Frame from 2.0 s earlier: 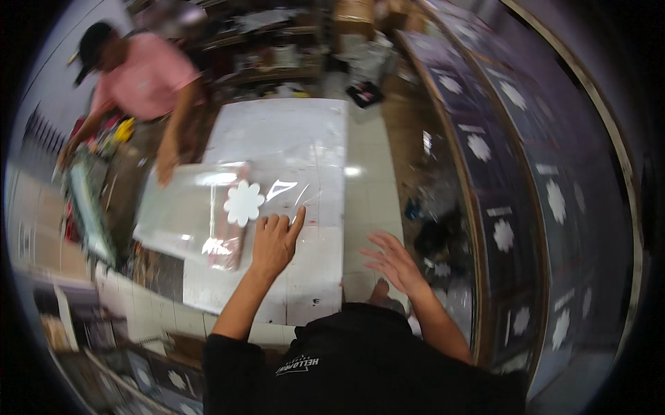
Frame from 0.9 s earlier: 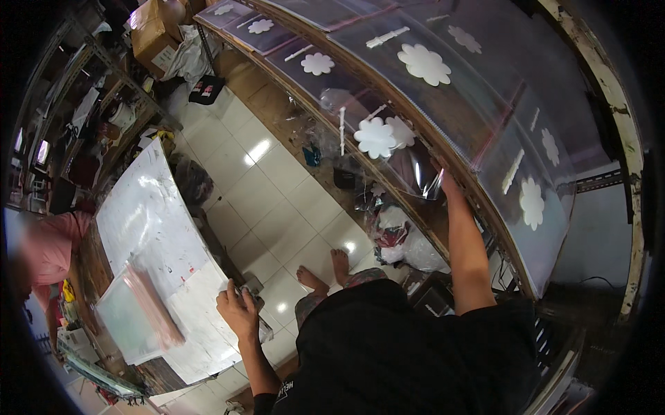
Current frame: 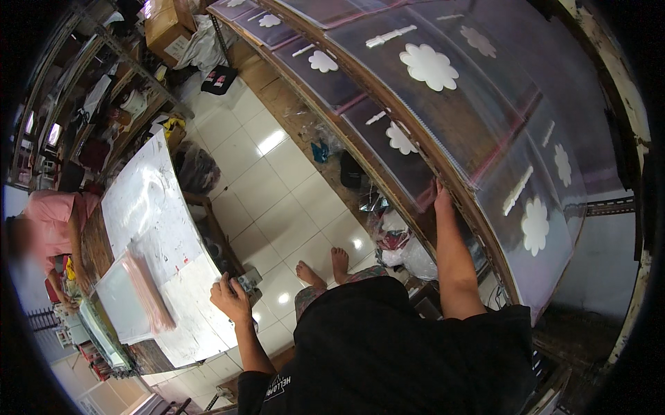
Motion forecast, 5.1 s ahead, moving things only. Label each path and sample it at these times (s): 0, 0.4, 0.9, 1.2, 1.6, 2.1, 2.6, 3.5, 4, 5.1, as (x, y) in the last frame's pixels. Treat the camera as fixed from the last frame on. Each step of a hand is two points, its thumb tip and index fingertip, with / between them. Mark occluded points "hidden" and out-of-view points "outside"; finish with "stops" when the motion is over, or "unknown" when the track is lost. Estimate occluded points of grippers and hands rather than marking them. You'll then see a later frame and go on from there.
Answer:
clear plastic bag with white flower print: hidden hidden hidden hidden hidden (84, 367) (84, 367) (112, 314) (179, 298) (487, 237)
left hand: (233, 281)/(226, 274) (233, 280)/(227, 274) (232, 278)/(226, 271) (235, 286)/(229, 275) (225, 313)/(216, 303) (201, 319)/(192, 312) (142, 331)/(125, 334) (155, 291)/(156, 293) (259, 300)/(254, 284) (314, 333)/(311, 326)
right hand: (448, 178)/(447, 172) (451, 178)/(453, 173) (396, 208)/(398, 196) (323, 265)/(323, 260) (348, 268)/(349, 262) (318, 259)/(320, 253) (329, 263)/(330, 257) (340, 264)/(340, 259) (259, 279)/(251, 265) (523, 199)/(522, 196)

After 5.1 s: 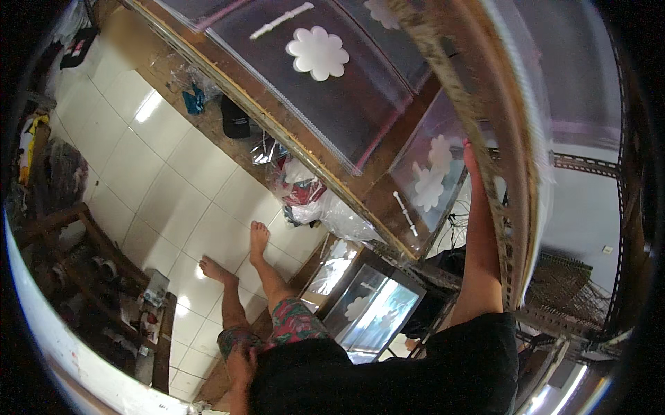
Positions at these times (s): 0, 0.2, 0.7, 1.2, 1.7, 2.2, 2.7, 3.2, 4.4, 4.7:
clear plastic bag with white flower print: (429, 185) (441, 171) (443, 159) (442, 157) (437, 181) stops
left hand: (252, 349)/(245, 340) (255, 347)/(248, 339) (253, 346)/(248, 343) (252, 347)/(246, 344) (259, 337)/(252, 333) (176, 409)/(156, 398) unknown
right hand: (471, 140)/(469, 136) (475, 125)/(473, 121) (475, 115)/(474, 112) (474, 113)/(474, 110) (426, 133)/(425, 123) (245, 266)/(242, 260) (253, 278)/(251, 271) (255, 282)/(254, 274) (252, 262)/(250, 255) (252, 283)/(250, 274)

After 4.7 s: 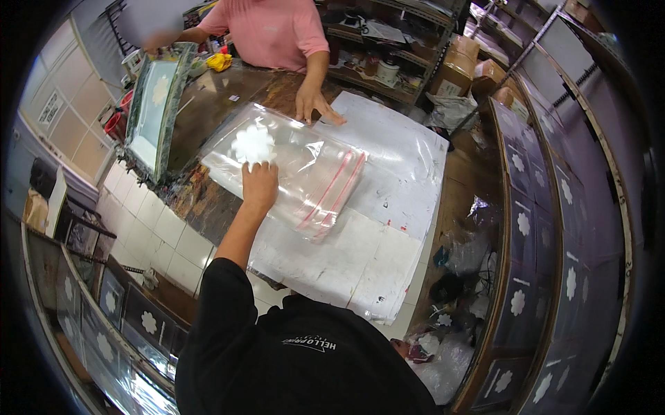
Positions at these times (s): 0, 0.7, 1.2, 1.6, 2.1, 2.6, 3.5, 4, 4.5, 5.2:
clear plastic bag with white flower print: (253, 143) (462, 260) (523, 402) hidden hidden hidden hidden hidden hidden hidden
left hand: (274, 180)/(272, 161) (412, 293)/(432, 273) (433, 373)/(472, 349) (441, 358)/(461, 351) (424, 378)/(436, 375) (410, 377)/(420, 374) (403, 373)/(413, 370) (404, 380)/(416, 378) (355, 324)/(368, 313) (305, 268)/(310, 253)
right hand: (390, 342)/(391, 339) (436, 304)/(444, 285) (535, 373)/(533, 359) unknown

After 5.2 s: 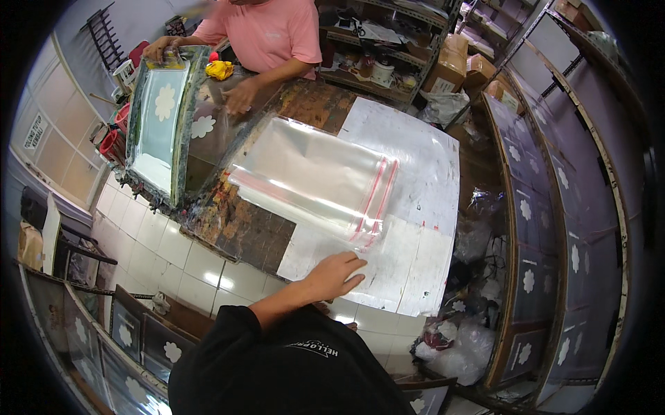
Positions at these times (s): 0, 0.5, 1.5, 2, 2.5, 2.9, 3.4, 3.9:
clear plastic bag with white flower print: (203, 127) (203, 127) (437, 280) (512, 371) hidden hidden hidden hidden
left hand: (361, 278)/(364, 263) (276, 195)/(271, 160) (395, 324)/(416, 306) (395, 372)/(426, 362) (404, 356)/(424, 354) (389, 363)/(401, 361) (375, 362)/(386, 360) (374, 364)/(384, 361)
right hand: (367, 361)/(367, 361) (384, 351)/(385, 349) (437, 345)/(451, 322) (498, 362)/(499, 351) unknown

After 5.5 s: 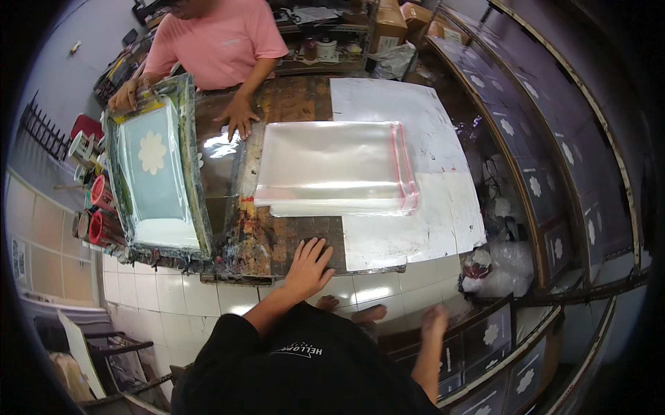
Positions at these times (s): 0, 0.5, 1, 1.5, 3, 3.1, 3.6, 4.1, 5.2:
clear plastic bag with white flower print: hidden (199, 150) (260, 165) (345, 231) hidden hidden hidden hidden hidden
left hand: (332, 272)/(331, 250) (324, 264)/(322, 241) (298, 204)/(307, 184) (390, 290)/(402, 270) (390, 326)/(398, 321) (390, 325)/(397, 320) (391, 324)/(397, 319) (382, 325)/(389, 321) (308, 295)/(319, 287)
right hand: (441, 306)/(439, 307) (395, 317)/(393, 318) (391, 317)/(390, 319) (420, 273)/(412, 258) unknown

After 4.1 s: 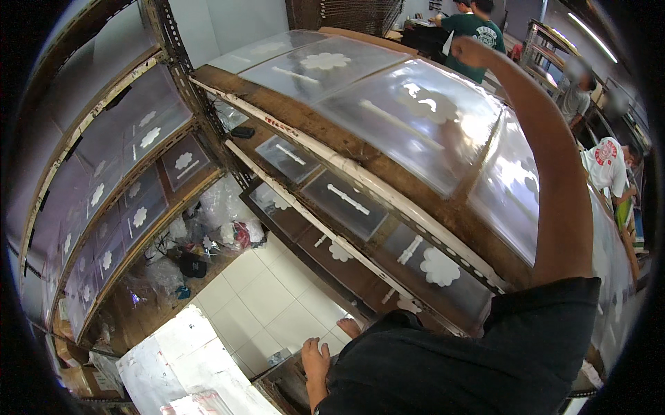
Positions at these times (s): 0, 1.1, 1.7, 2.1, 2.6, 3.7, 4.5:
clear plastic bag with white flower print: hidden hidden hidden hidden hidden outside (558, 285)
left hand: (325, 345)/(318, 339) outside outside outside outside (352, 407)/(335, 400) (350, 400)/(335, 393)
right hand: (454, 53)/(454, 52) (281, 414)/(268, 410) (408, 340)/(409, 339) (378, 336)/(377, 336) (389, 342)/(391, 340) (307, 397)/(304, 395) (560, 118)/(545, 111)

